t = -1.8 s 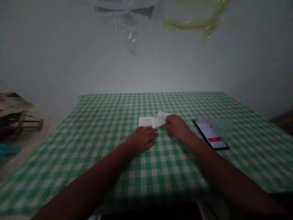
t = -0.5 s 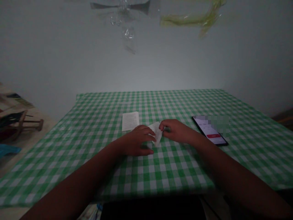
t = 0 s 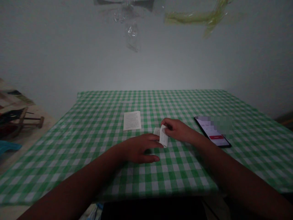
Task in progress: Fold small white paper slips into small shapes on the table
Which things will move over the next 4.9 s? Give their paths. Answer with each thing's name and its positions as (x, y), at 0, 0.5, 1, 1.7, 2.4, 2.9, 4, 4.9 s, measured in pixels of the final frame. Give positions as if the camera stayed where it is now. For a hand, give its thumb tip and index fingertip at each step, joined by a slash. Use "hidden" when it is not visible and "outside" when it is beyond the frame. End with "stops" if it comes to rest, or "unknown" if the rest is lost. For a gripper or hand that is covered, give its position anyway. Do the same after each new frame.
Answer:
small white printed paper slip: (162, 136) (160, 137) (158, 137) (158, 134) stops
left hand: (158, 161)/(166, 150) (154, 144)/(158, 138) (154, 148)/(158, 142) (151, 141)/(155, 137) (150, 140)/(154, 137) (151, 140)/(153, 139) (150, 141)/(151, 143) (150, 141)/(151, 142)
right hand: (166, 130)/(163, 129) (164, 132)/(159, 129) (159, 139)/(157, 132) (163, 143)/(156, 135) (161, 144)/(155, 138) (161, 143)/(154, 140) stops

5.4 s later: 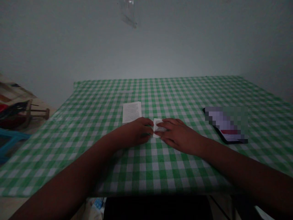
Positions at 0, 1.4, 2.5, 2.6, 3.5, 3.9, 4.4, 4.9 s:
left hand: (149, 138)/(152, 138) (154, 136)/(156, 129) (156, 136)/(157, 130) (156, 136)/(156, 130) (154, 137)/(156, 129) (151, 133)/(156, 128) (153, 136)/(156, 128) (153, 136)/(155, 129)
right hand: (163, 139)/(155, 134) (162, 140)/(154, 134) (160, 132)/(161, 131) (160, 135)/(161, 133) (164, 135)/(160, 132) (164, 136)/(157, 130) (162, 136)/(157, 127) (170, 133)/(164, 117)

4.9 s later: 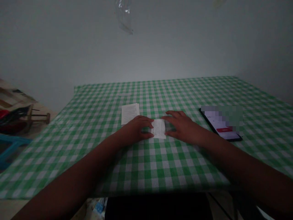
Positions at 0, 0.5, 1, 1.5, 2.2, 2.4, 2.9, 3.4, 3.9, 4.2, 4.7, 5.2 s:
right hand: (167, 132)/(162, 118) (165, 135)/(164, 135) (165, 125)/(165, 127) (165, 124)/(164, 122) (166, 122)/(165, 123) (166, 124)/(165, 122) (166, 133)/(164, 122) (165, 127)/(166, 126) (166, 120)/(166, 123) (166, 118)/(167, 121) (165, 128)/(165, 122) (166, 121)/(167, 121)

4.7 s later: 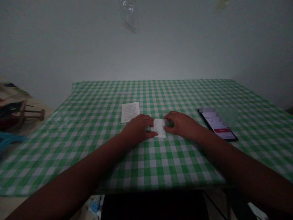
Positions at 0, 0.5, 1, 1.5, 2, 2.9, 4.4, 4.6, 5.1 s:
left hand: (155, 136)/(153, 129) (156, 135)/(153, 129) (156, 136)/(153, 129) (155, 136)/(153, 129) (155, 136)/(153, 129) (156, 135)/(153, 129) (155, 136)/(153, 128) (151, 136)/(155, 124) (155, 140)/(158, 133)
right hand: (165, 128)/(164, 122) (165, 121)/(167, 121) (165, 129)/(165, 122) (165, 129)/(166, 123) (165, 130)/(166, 122) (164, 125)/(167, 122) (167, 117)/(168, 119) (168, 119)/(163, 118) (163, 134)/(158, 131)

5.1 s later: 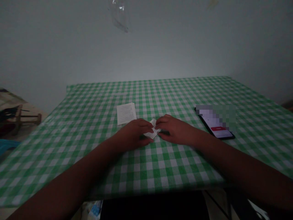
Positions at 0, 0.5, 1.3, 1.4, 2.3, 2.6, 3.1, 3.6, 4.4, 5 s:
left hand: (151, 142)/(154, 134) (149, 138)/(155, 134) (150, 136)/(154, 133) (150, 136)/(154, 133) (149, 132)/(153, 129) (151, 132)/(153, 130) (146, 127)/(147, 126) (150, 130)/(152, 128) (144, 127)/(146, 124) (146, 127)/(148, 126)
right hand: (159, 135)/(155, 132) (159, 139)/(156, 135) (156, 138)/(158, 134) (156, 137)/(158, 134) (156, 131)/(157, 131) (154, 131)/(157, 132) (155, 129)/(158, 131) (154, 130)/(158, 132) (157, 126)/(159, 128) (154, 128)/(157, 131)

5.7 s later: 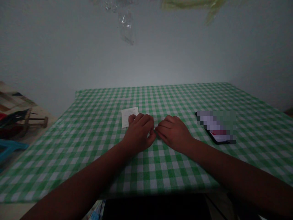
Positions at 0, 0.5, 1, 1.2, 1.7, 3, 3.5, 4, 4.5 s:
left hand: (151, 131)/(153, 131) (152, 132)/(154, 132) (152, 131)/(154, 131) (151, 132)/(152, 132) (149, 129)/(150, 124) (150, 126)/(150, 126) (149, 124)/(152, 123) (154, 131)/(156, 128) (154, 131)/(156, 129)
right hand: (156, 132)/(158, 134) (157, 131)/(160, 134) (156, 132)/(160, 135) (156, 132)/(158, 135) (160, 128)/(161, 128) (164, 126)/(162, 122) (163, 129)/(160, 129) (161, 127)/(160, 127) (159, 127)/(159, 122)

